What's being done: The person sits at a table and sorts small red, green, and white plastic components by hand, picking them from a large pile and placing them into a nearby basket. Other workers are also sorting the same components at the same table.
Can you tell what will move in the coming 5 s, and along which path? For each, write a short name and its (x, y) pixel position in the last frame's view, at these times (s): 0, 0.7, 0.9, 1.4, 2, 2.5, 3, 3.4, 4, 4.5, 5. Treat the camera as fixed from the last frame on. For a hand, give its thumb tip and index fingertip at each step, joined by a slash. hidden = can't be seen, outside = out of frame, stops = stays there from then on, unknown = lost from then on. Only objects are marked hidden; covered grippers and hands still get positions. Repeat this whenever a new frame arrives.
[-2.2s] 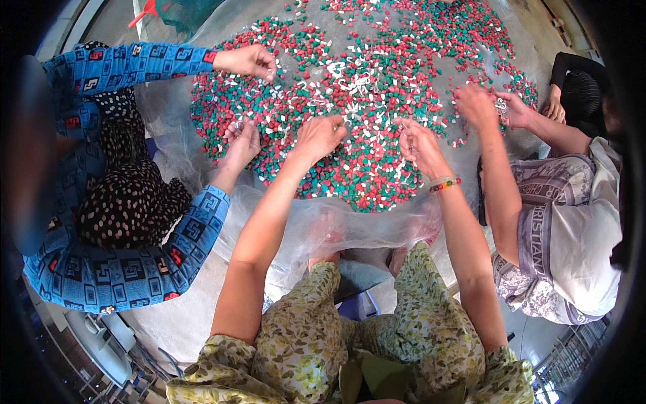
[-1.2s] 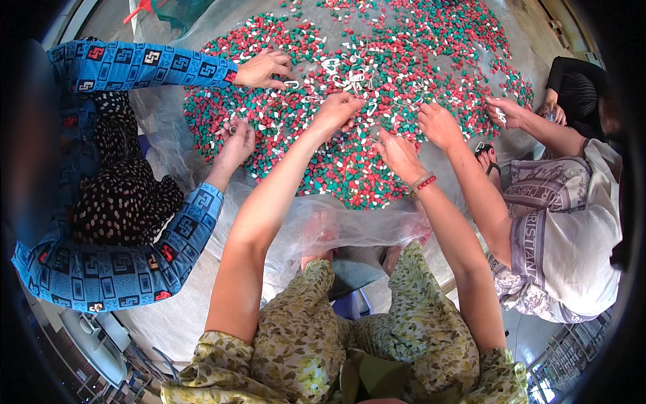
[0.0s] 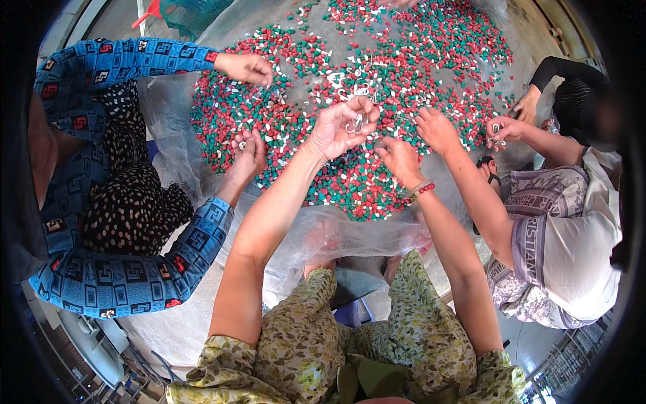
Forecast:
bunch of small white and silver hooks: (354, 123) (357, 172) (355, 167) hidden hidden hidden hidden hidden hidden hidden hidden
left hand: (354, 107)/(363, 115) (355, 153)/(376, 157) (346, 128)/(365, 130) (324, 28)/(333, 30) (378, 173)/(391, 168) (348, 122)/(350, 117) (386, 158)/(385, 153) (386, 161)/(387, 152) (357, 134)/(350, 129) (354, 112)/(352, 127) (372, 96)/(368, 97)
right hand: (380, 148)/(383, 149) (365, 185)/(356, 171) (379, 175)/(367, 158) (403, 170)/(395, 149) (414, 144)/(414, 122) (385, 163)/(387, 157) (411, 151)/(413, 140) (409, 141)/(412, 128) (393, 159)/(397, 152) (393, 171)/(396, 166) (391, 163)/(390, 154)

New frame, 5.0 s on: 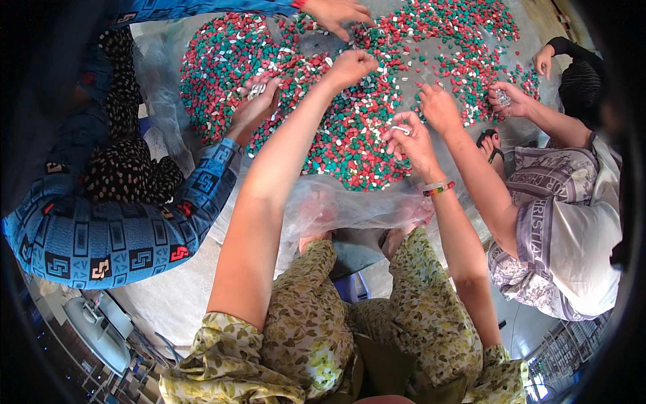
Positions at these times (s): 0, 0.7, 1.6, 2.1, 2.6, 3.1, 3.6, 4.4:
bunch of small white and silver hooks: (349, 98) (346, 107) hidden hidden (360, 78) hidden hidden hidden
left hand: (371, 63)/(368, 65) (350, 93)/(350, 105) (379, 124)/(378, 116) (371, 105)/(363, 101) (374, 59)/(377, 67) (378, 101)/(376, 99) (374, 94)/(362, 102) (362, 90)/(357, 99)
right hand: (392, 130)/(391, 122) (389, 124)/(389, 106) (415, 110)/(405, 107) (419, 103)/(418, 114) (398, 119)/(408, 119) (406, 121)/(397, 124) (401, 101)/(395, 103) (384, 109)/(389, 105)

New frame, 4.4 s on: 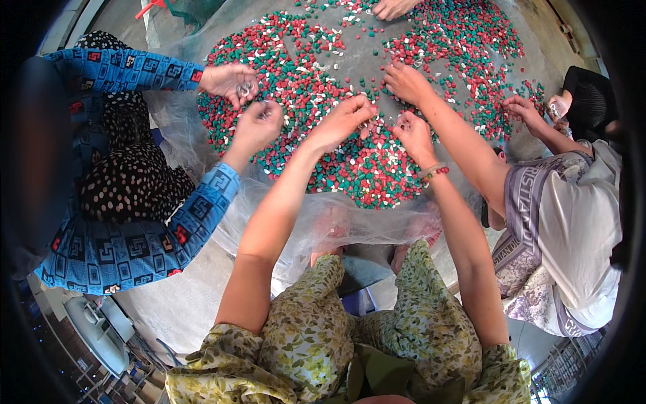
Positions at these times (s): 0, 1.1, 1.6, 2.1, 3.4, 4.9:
bunch of small white and silver hooks: hidden hidden (376, 154) (370, 136) hidden hidden
left hand: (376, 111)/(370, 119) (374, 117)/(371, 112) (370, 129)/(386, 135) (363, 103)/(380, 104) outside (412, 238)/(412, 225)
right hand: (394, 127)/(399, 123) (421, 138)/(419, 151) (392, 152)/(394, 152) (393, 151)/(395, 146) (393, 206)/(395, 198) (477, 356)/(462, 318)

